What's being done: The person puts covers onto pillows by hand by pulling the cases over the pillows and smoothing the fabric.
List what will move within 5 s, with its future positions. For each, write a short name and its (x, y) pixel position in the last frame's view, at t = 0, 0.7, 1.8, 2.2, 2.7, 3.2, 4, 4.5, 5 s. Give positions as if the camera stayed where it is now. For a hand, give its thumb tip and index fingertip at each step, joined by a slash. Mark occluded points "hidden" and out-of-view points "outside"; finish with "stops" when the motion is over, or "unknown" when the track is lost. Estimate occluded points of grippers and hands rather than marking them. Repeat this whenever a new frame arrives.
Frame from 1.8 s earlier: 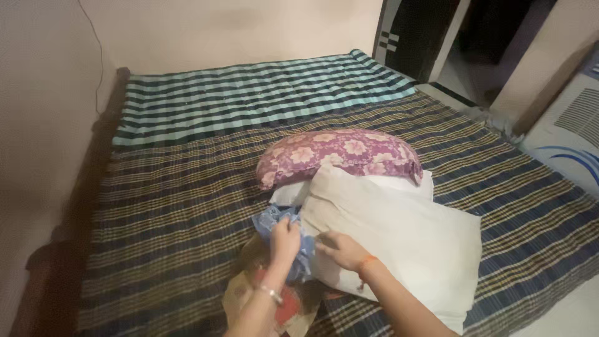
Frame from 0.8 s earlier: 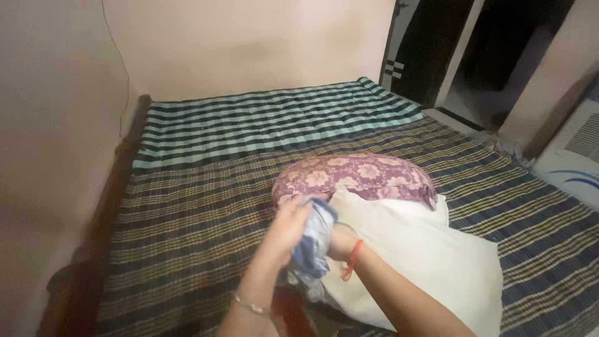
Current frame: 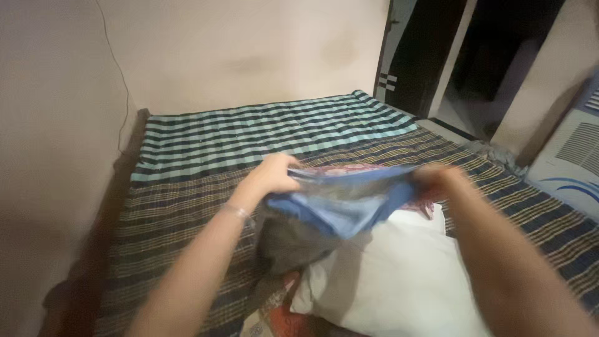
blue floral pillowcase: (337, 206) (368, 179) (342, 238) (322, 241) (278, 182) (243, 218) (243, 244) (244, 240) (249, 240)
left hand: (294, 179)/(300, 161) (311, 193)/(307, 192) (277, 302)/(272, 288) (264, 302)/(270, 297) (205, 223)/(211, 217) (247, 274)/(248, 272) (271, 304)/(273, 309) (273, 280)/(275, 286) (287, 325)/(291, 324)
right hand: (413, 165)/(415, 161) (464, 224)/(465, 229) (421, 252)/(415, 266) (371, 218)/(365, 226) (308, 131)/(301, 131) (291, 184)/(290, 194) (299, 203)/(298, 206) (326, 208)/(324, 209) (326, 206)/(329, 212)

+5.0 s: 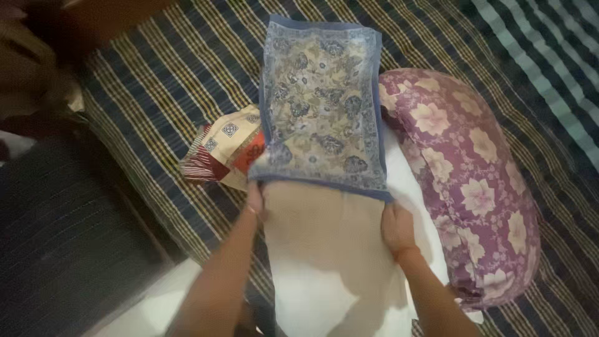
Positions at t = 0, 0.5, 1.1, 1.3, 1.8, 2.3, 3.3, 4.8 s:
blue floral pillowcase: (321, 108) (327, 136) (334, 145) (346, 142) (390, 87) (462, 167) (496, 167) (399, 145)
off-white pillow: (335, 257) (335, 257) (336, 255) (343, 265) (347, 258) (348, 287) outside outside
left hand: (253, 180)/(262, 182) (260, 216)/(267, 220) (276, 230)/(270, 247) (281, 213)/(274, 220) (307, 60)/(304, 62) (360, 75)/(360, 75) (406, 27)/(381, 53) outside
right hand: (391, 204)/(386, 207) (387, 239)/(385, 236) (406, 248)/(401, 251) (419, 234)/(418, 239) (490, 195)/(470, 207) (482, 259)/(457, 254) (562, 319)/(547, 303) outside

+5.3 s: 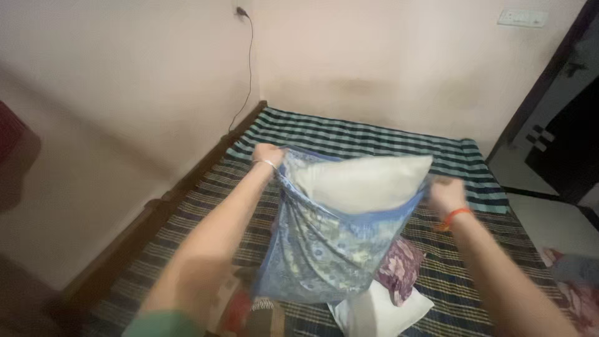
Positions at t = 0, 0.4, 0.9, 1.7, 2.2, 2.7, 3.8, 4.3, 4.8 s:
blue floral pillowcase: (332, 248) (339, 216) (344, 208) (359, 146) (340, 225) (338, 240) (339, 290) (321, 267) (270, 236)
off-white pillow: (360, 187) (369, 150) (379, 140) (392, 74) (349, 261) (369, 278) hidden hidden hidden
left hand: (288, 147)/(282, 149) (289, 156)/(285, 138) (256, 131)/(256, 137) (256, 75)/(267, 67) (267, 231)/(275, 233) (286, 263)/(286, 259) (302, 302)/(301, 299) (291, 280)/(292, 281) (269, 239)/(264, 236)
right hand: (435, 177)/(434, 176) (452, 147)/(444, 149) (475, 124)/(464, 126) (500, 74)/(491, 73) (432, 251)/(426, 250) (414, 259)/(406, 263) (363, 285)/(380, 287) (317, 259)/(321, 243) (275, 282)/(276, 247)

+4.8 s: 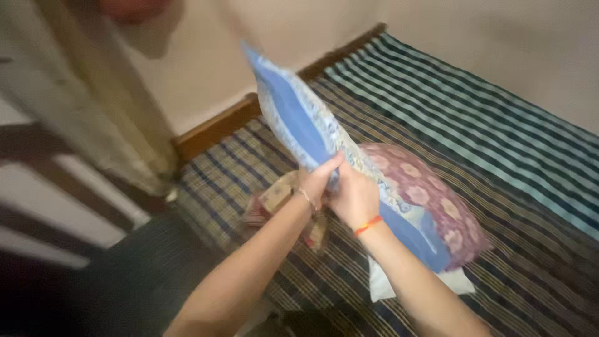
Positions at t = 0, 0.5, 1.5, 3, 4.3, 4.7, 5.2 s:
blue floral pillowcase: (342, 159) (298, 234) (250, 314) (123, 118) stops
brown and orange patchwork pillowcase: (290, 206) (290, 206) (290, 206) (263, 160) (262, 155) (293, 158) (300, 146)
left hand: (338, 156)/(335, 153) (274, 222)/(275, 217) (212, 289)/(185, 291) (283, 170)/(282, 160) (290, 173)/(289, 169) (312, 145)/(316, 148) (309, 84)/(316, 82)
right hand: (327, 194)/(341, 166) (331, 194)/(328, 187) (279, 293)/(290, 253) (329, 182)/(350, 168) (310, 185)/(331, 175) (316, 164)/(320, 138) (325, 133)/(325, 128)

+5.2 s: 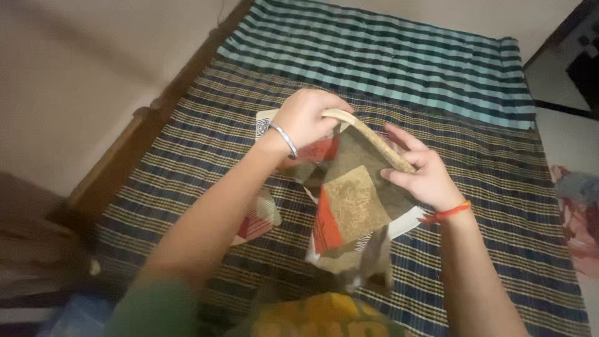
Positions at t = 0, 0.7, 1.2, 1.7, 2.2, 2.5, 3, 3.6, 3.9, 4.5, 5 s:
brown and orange patchwork pillowcase: (346, 197) (336, 170) (357, 223) (346, 177) (346, 205) (356, 199) (368, 170) (317, 140) (361, 44) (310, 168) (315, 187)
purple floral pillow: (332, 134) (332, 134) (332, 134) (332, 134) (332, 134) (332, 134) (332, 134) (332, 134) (332, 134) (332, 134) (380, 156)
left hand: (340, 118)/(348, 112) (268, 97)/(280, 87) (339, 223)/(333, 174) (327, 168)/(327, 178) (352, 181)/(338, 141) (318, 216)/(310, 206) (306, 183)/(319, 184) (246, 98)/(266, 106) (241, 34)/(248, 41) (287, 194)/(286, 192) (290, 215)/(284, 212)
right hand: (386, 175)/(381, 167) (395, 200)/(394, 196) (374, 155)/(366, 157) (375, 159)/(367, 139) (363, 152)/(356, 152) (380, 140)/(375, 139) (466, 108)/(460, 107) (424, 80)/(407, 72) (484, 57)/(465, 31) (394, 209)/(383, 209) (403, 205)/(395, 203)

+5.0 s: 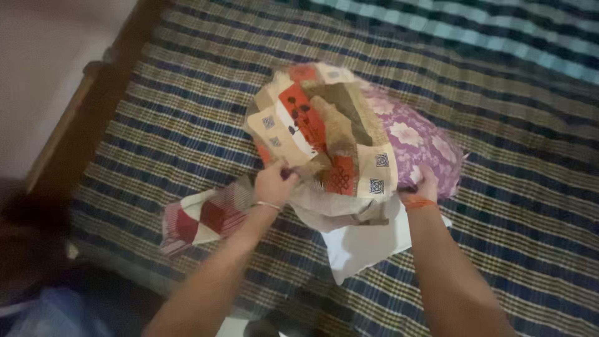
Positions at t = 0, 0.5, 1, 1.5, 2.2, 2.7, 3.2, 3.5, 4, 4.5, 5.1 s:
brown and orange patchwork pillowcase: (323, 140) (302, 136) (305, 151) (338, 129) (365, 152) (355, 140) (368, 118) (369, 117) (372, 117) (373, 126) (363, 129)
purple floral pillow: (407, 140) (466, 97) (383, 124) (409, 232) (412, 270) (396, 254) (395, 216) (395, 216) (411, 202) (425, 221) (410, 209)
left hand: (293, 171)/(287, 166) (236, 133)/(243, 148) (302, 131)/(297, 134) (321, 159)/(317, 163) (313, 190)/(314, 199) (325, 195)/(312, 191) (331, 172)/(318, 168) (309, 157)/(308, 158) (315, 177)/(311, 172) (321, 184)/(319, 180) (343, 195)/(338, 194)
right hand: (425, 163)/(416, 160) (531, 103)/(539, 99) (420, 191)/(430, 170) (354, 251)/(351, 234) (332, 246)/(340, 228) (341, 224)/(341, 217) (418, 143)/(418, 144) (408, 143)/(421, 153) (391, 148)/(406, 132) (344, 187)/(346, 174) (366, 178)/(364, 161)

